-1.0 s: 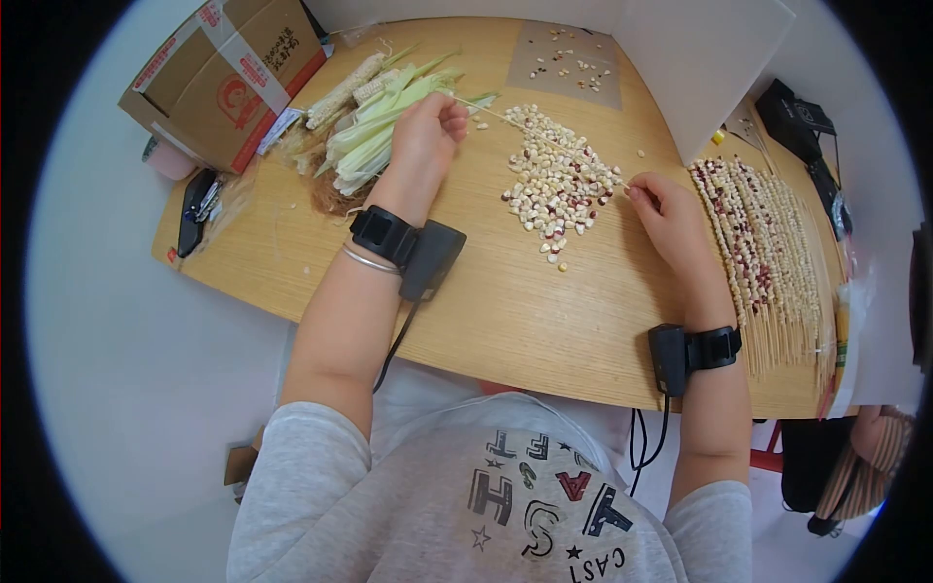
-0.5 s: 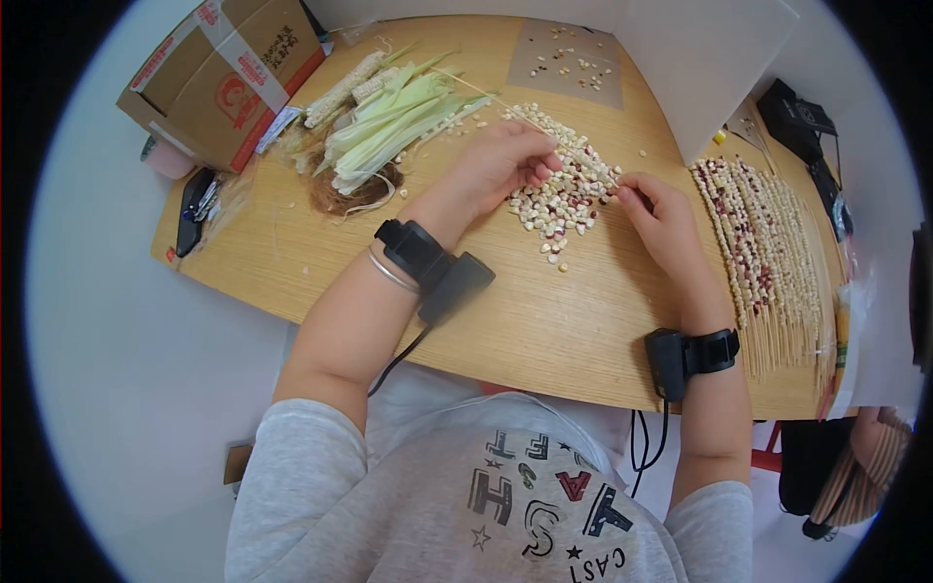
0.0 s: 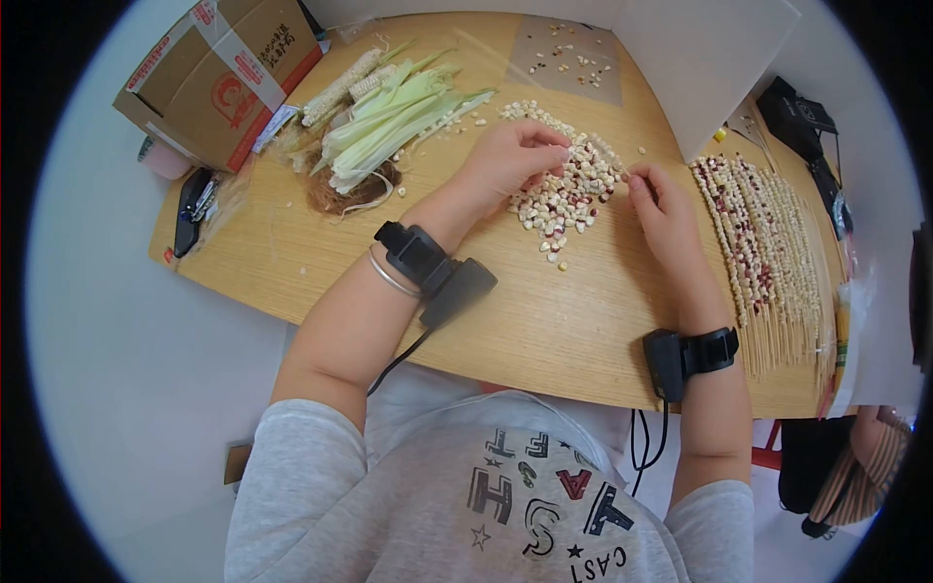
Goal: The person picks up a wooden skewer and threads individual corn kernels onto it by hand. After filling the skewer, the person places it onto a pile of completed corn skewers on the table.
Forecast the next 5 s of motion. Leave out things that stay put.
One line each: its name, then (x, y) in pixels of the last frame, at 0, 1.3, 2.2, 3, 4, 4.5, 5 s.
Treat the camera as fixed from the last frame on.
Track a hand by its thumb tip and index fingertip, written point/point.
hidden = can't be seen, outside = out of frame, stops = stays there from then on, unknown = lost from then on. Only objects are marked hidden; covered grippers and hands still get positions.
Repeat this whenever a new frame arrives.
wooden skewer with corn kernels: (547, 105) (565, 99) (564, 119) (567, 125) (566, 146) (566, 136) (565, 139)
pale corn kernel: hidden hidden (568, 178) (518, 116) (477, 107) (478, 94) (479, 95)
left hand: (565, 153)/(567, 151) (538, 138)/(547, 132) (562, 185)/(562, 173) (514, 121)/(518, 119) (467, 104)/(472, 99) (470, 92)/(475, 92) (471, 91)/(472, 94)
right hand: (631, 182)/(629, 179) (646, 177)/(643, 175) (646, 181)/(645, 178) (652, 181)/(649, 178) (656, 193)/(654, 193) stops

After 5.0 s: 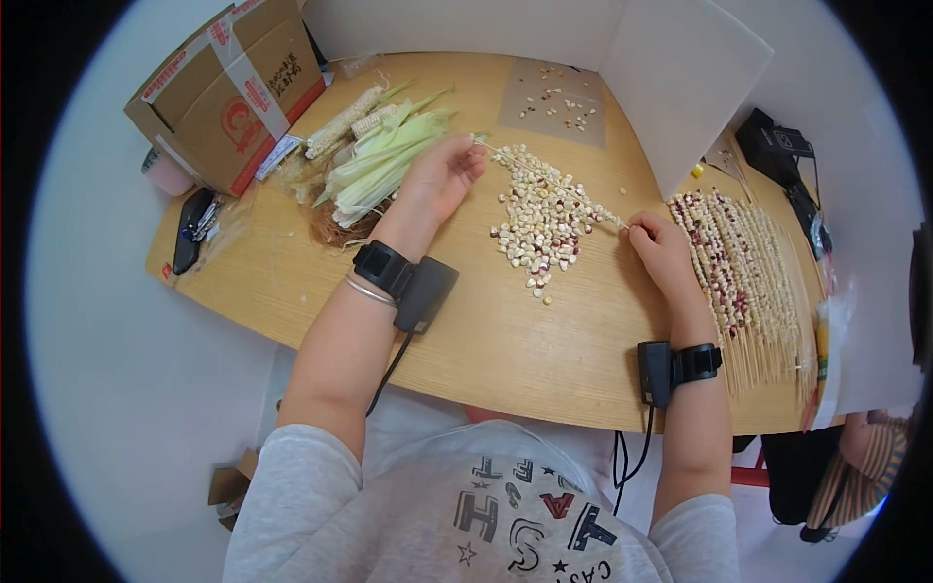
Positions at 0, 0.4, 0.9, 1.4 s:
wooden skewer with corn kernels: (551, 182) (548, 178) (518, 174) (537, 159)
pale corn kernel: (474, 140) (490, 149) (558, 200) hidden
left hand: (466, 136)/(468, 139) (478, 142)/(477, 144) (553, 196)/(553, 198) (549, 202)/(551, 193)
right hand: (631, 230)/(629, 230) (627, 228)/(626, 226) (606, 228)/(603, 223) (617, 221)/(616, 219)

